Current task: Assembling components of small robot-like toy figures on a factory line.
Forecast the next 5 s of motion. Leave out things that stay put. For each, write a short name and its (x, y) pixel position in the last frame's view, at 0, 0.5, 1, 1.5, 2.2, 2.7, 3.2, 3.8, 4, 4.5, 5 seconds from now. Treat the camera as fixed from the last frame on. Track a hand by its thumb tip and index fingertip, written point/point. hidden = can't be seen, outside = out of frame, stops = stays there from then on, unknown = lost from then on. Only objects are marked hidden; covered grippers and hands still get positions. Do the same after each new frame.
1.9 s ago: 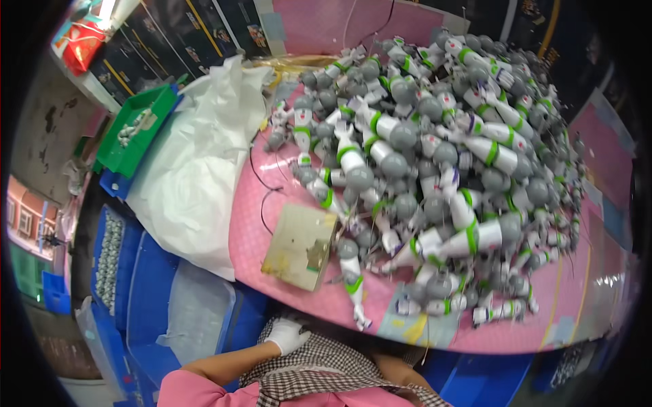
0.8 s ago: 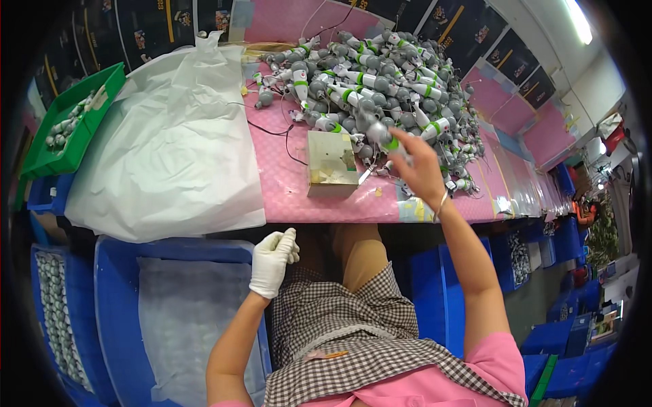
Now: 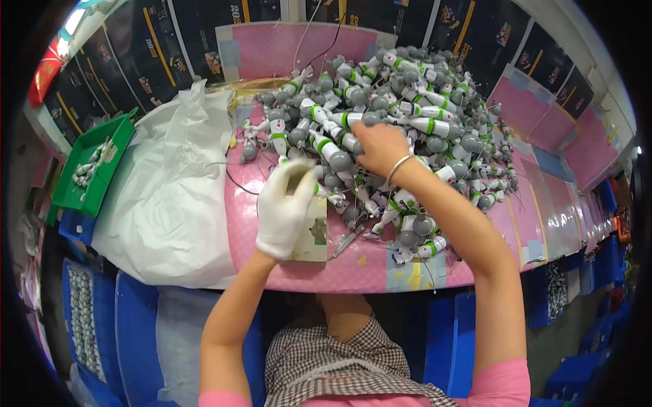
white and green toy arm with grey ball joint: hidden (302, 80) (359, 254) (377, 196) (397, 122) (264, 214) (277, 226) (275, 233) (270, 240) (268, 255) (267, 268)
thin cotton swab: hidden hidden hidden hidden hidden (411, 233) hidden hidden hidden (383, 250) (382, 256)
slim metal blade tool: (347, 241) (347, 241) (347, 241) (347, 241) (347, 241) (347, 241) (365, 235) stops
left hand: (314, 176)/(311, 167) (338, 87)/(321, 64) (380, 262)/(368, 246) (402, 186)/(395, 168) (411, 141)/(402, 134) (249, 199)/(257, 185) (263, 211)/(272, 201) (246, 217)/(278, 203) (244, 218)/(275, 205) (243, 232)/(275, 219) (254, 240)/(293, 230)
right hand: (365, 151)/(363, 133) (439, 131)/(437, 110) (404, 263)/(404, 236) (424, 217)/(417, 196) (421, 208)/(411, 170) (409, 240)/(413, 222) (403, 227)/(403, 222) (431, 222)/(429, 214) (432, 226)/(431, 220) (397, 256)/(392, 248) (388, 264)/(388, 257)

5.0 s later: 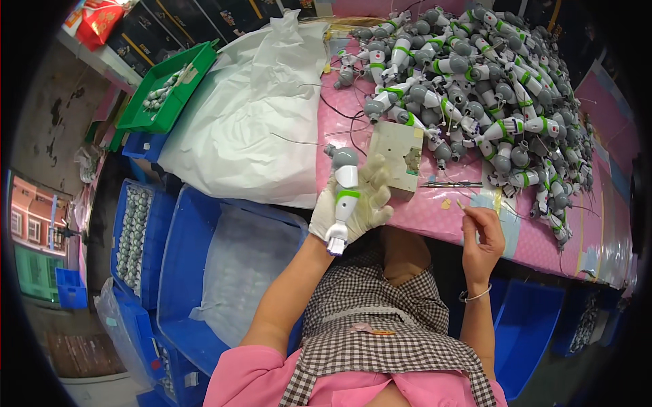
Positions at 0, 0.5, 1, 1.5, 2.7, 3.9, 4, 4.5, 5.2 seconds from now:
white and green toy arm with grey ball joint: (346, 193) (312, 177) (266, 93) (276, 104) (272, 94) (418, 241) stops
thin cotton swab: (463, 207) (421, 147) (314, 11) (292, 14) outside (426, 239) stops
left hand: (338, 163)/(381, 158) (312, 162)/(322, 150) (253, 82)/(265, 79) (266, 97)/(275, 99) (277, 91)/(279, 87) (424, 254)/(425, 246) (421, 252)/(422, 245) (422, 253)/(423, 247) (425, 254)/(428, 246)
right hand: (466, 217)/(468, 209) (434, 152)/(428, 143) (320, 8)/(321, 7) (295, 11)/(296, 10) outside (435, 246)/(434, 239) (437, 239)/(437, 232) (438, 242)/(437, 233) (438, 247)/(436, 237)

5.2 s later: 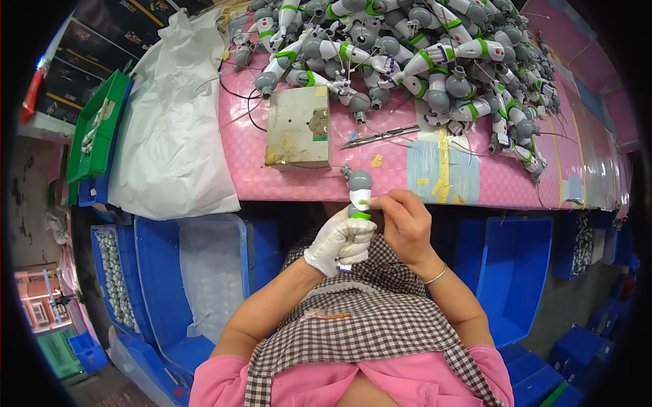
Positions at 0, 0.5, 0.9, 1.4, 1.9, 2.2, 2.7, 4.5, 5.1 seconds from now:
white and green toy arm with grey ball joint: (360, 212) (359, 212) (303, 171) (323, 205) (334, 198) (319, 171) (328, 166) (233, 230) (233, 230)
white and green toy arm with grey ball joint: (344, 52) (344, 52) (344, 52) (344, 52) (344, 52) (344, 52) (344, 52) (344, 55) (345, 87)
thin cotton swab: (370, 202) (394, 176) (376, 125) hidden hidden hidden hidden hidden hidden
left hand: (370, 223)/(372, 212) (370, 216)/(377, 209) (260, 163)/(297, 145) (288, 170)/(338, 166) (338, 211)/(322, 187) (304, 162)/(312, 157) (309, 153)/(321, 150) (238, 243)/(233, 234) (313, 125)/(321, 110)
right hand: (384, 210)/(376, 201) (407, 185)/(406, 179) (406, 130)/(396, 117) (383, 117)/(364, 106) (346, 131)/(344, 133) (344, 125)/(346, 125) (345, 125)/(349, 131) (382, 67)/(377, 36) (388, 95)/(396, 79)

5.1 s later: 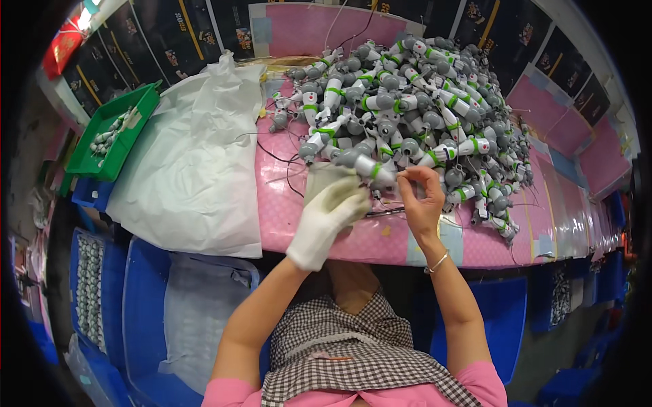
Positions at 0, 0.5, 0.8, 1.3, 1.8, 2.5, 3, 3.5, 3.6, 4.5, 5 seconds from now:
white and green toy arm with grey ball joint: (373, 170) (370, 183) (357, 193) (325, 211) (324, 241) (334, 284) (325, 246) (329, 236) (329, 235) (282, 249) (195, 297)
left hand: (349, 197)/(352, 185) (332, 195)/(333, 189) (342, 181)/(354, 180) (303, 188)/(333, 183) (293, 208)/(335, 205) (318, 251)/(350, 259) (334, 233)/(338, 234) (333, 215)/(342, 215) (332, 216)/(342, 217) (266, 224)/(303, 215) (200, 299)/(200, 297)
right hand: (401, 179)/(410, 167) (380, 206)/(387, 190) (374, 215)/(385, 201) (359, 255)/(357, 230) (370, 254)/(363, 242) (385, 209)/(377, 205) (360, 196)/(360, 205) (360, 195)/(361, 205) (361, 195)/(361, 205) (377, 198)/(370, 183) (415, 218)/(409, 210)

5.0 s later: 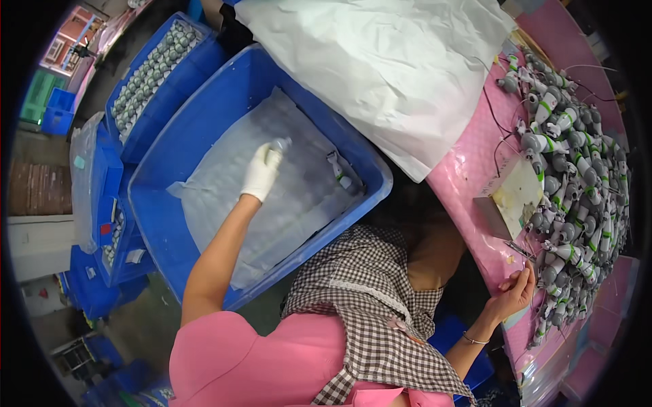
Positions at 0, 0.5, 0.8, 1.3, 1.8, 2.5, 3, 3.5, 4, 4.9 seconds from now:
white and green toy arm with grey ball joint: (277, 148) (331, 175) (323, 177) hidden hidden (347, 178) stops
white and green toy arm with grey ball joint: (549, 142) (549, 142) (549, 142) (537, 153) (474, 273) (467, 261) (466, 258) stops
slim metal blade tool: (520, 250) (520, 250) (520, 250) (520, 250) (531, 261) (548, 268) stops
left hand: (287, 155)/(285, 153) (335, 192)/(342, 190) (334, 195)/(335, 187) (427, 136)/(442, 146) (472, 285)/(465, 277) (463, 272)/(462, 266) (463, 266)/(464, 264) stops
right hand: (527, 270)/(528, 260) (518, 265)/(520, 258) (566, 205)/(568, 194) (544, 167)/(548, 153) (534, 266)/(535, 264) (528, 246)/(530, 246) (483, 277)/(491, 271) (478, 275)/(484, 270) stops

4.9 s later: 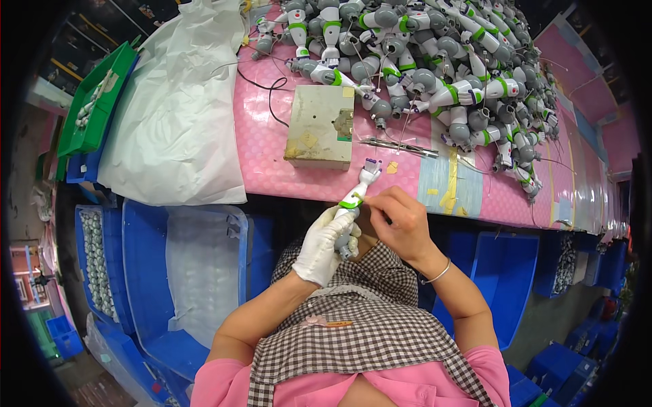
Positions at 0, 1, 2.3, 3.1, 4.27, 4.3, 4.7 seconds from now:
white and green toy arm with grey ball joint: (349, 206) (305, 208) (309, 240) (313, 195) (317, 175) stops
thin cotton swab: (362, 197) (428, 154) hidden hidden hidden hidden hidden
left hand: (349, 215)/(355, 211) (300, 227)/(289, 193) (294, 191)/(343, 209) (333, 186)/(334, 176) (328, 159)/(337, 158) stops
right hand: (375, 211)/(371, 203) (425, 168)/(420, 159) (369, 137)/(356, 135) (369, 129)/(363, 127) (363, 130)/(367, 135) stops

